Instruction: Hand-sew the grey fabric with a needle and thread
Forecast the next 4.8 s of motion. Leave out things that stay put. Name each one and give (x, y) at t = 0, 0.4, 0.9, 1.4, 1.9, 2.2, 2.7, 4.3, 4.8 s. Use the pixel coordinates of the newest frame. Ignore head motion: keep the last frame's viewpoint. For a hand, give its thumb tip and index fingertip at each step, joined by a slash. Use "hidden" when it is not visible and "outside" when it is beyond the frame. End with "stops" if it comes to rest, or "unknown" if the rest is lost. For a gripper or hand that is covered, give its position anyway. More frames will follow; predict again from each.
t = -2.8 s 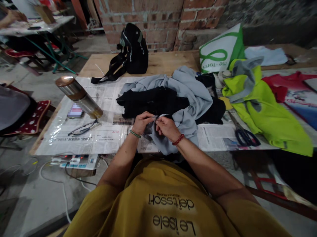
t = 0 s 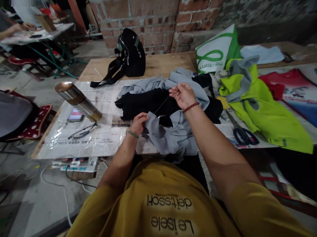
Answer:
grey fabric: (168, 134) (170, 135) (177, 133) (171, 134) (163, 136) (166, 132) (171, 132) (176, 136) (175, 136)
left hand: (150, 118)/(148, 117) (148, 116)/(145, 115) (140, 114)/(137, 114) (135, 124)/(133, 124) (135, 124)/(133, 123) (135, 123)/(133, 122) (139, 123)/(136, 123) unknown
right hand: (174, 83)/(176, 85) (173, 109)/(172, 107) (206, 115)/(206, 115) (209, 116)/(208, 112) (157, 127)/(156, 124) (180, 127)/(178, 125) (188, 124)/(185, 124) (191, 120)/(186, 124) (189, 121)/(185, 124)

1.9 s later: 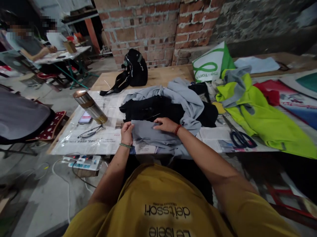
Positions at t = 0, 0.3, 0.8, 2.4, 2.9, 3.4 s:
grey fabric: (159, 136) (163, 133) (168, 134) (172, 137) stops
right hand: (154, 128)/(153, 126) (175, 129)/(174, 127) (182, 126)/(180, 126) (185, 122)/(181, 126) stops

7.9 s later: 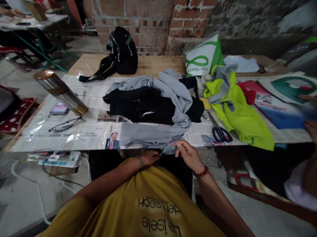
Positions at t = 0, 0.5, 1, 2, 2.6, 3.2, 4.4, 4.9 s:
grey fabric: (158, 135) (159, 136) (155, 129) (151, 122) (159, 122) (158, 124) (147, 120) (147, 112)
left hand: (158, 158)/(159, 160) (160, 161)/(160, 164) (146, 136)/(147, 132) (117, 127)/(119, 126) unknown
right hand: (178, 144)/(174, 145) (178, 141)/(173, 142) (174, 104)/(172, 107) (171, 105)/(171, 105) (174, 124)/(172, 128) (161, 103)/(158, 107) (160, 107)/(158, 109) (160, 94)/(158, 95)

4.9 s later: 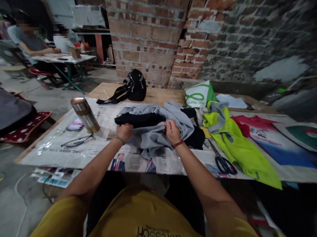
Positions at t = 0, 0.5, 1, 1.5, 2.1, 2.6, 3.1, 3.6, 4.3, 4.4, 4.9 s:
left hand: (130, 130)/(132, 130) (158, 129)/(160, 126) (156, 127)/(156, 128) (157, 129)/(157, 129) (156, 129)/(156, 129) (157, 130)/(156, 130) (159, 132)/(159, 133) (160, 130)/(160, 131) (160, 130)/(161, 131) (160, 130)/(161, 131) (159, 128)/(159, 129)
right hand: (167, 123)/(165, 124) (167, 123)/(165, 124) (163, 123)/(161, 125) (167, 121)/(165, 121) (162, 128)/(158, 129) (160, 131)/(158, 131) (160, 126)/(161, 126) (160, 123)/(162, 126) stops

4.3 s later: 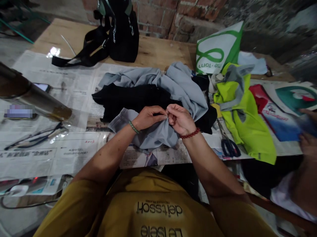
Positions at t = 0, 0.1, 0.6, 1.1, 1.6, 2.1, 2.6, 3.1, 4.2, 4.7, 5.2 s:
sewing needle with thread: (167, 113) (168, 114) (165, 110) (165, 110) (164, 112) (165, 112) (163, 114) (172, 111) (281, 62) (224, 93) (186, 114)
left hand: (167, 117)/(167, 118) (167, 117)/(167, 118) (164, 112)/(163, 113) (164, 113)/(163, 114) (163, 111)/(162, 112) (163, 111)/(161, 112) (163, 113)/(161, 113) (163, 116)/(161, 116) stops
right hand: (166, 106)/(169, 109) (166, 106)/(168, 109) (163, 107)/(165, 109) (164, 109)/(165, 111) (163, 111)/(164, 114) (169, 118)/(167, 113) (165, 114)/(163, 115) (183, 106)/(179, 108) (274, 63)/(274, 63) unknown

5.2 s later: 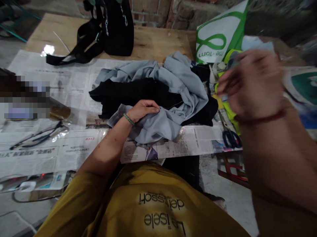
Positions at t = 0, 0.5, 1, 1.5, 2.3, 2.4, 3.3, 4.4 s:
grey fabric: (162, 124) (153, 129) (147, 131) (147, 131) (149, 133) (149, 133) (146, 133) (149, 130)
sewing needle with thread: (184, 106) (158, 122) (152, 123) (152, 122) (153, 122) (153, 121) (153, 120) (150, 112)
left hand: (159, 111)/(158, 109) (153, 120)/(153, 115) (148, 118)/(146, 118) (150, 120)/(150, 120) (152, 123)/(152, 123) (152, 123)/(152, 123) (151, 120)/(152, 119) (149, 117)/(150, 117)
right hand: (254, 48)/(251, 50) (160, 124)/(156, 124) (154, 127)/(150, 127) (154, 125)/(150, 126) (153, 123)/(150, 125) (154, 123)/(150, 125) (151, 122)/(152, 127) (151, 106)/(151, 110)

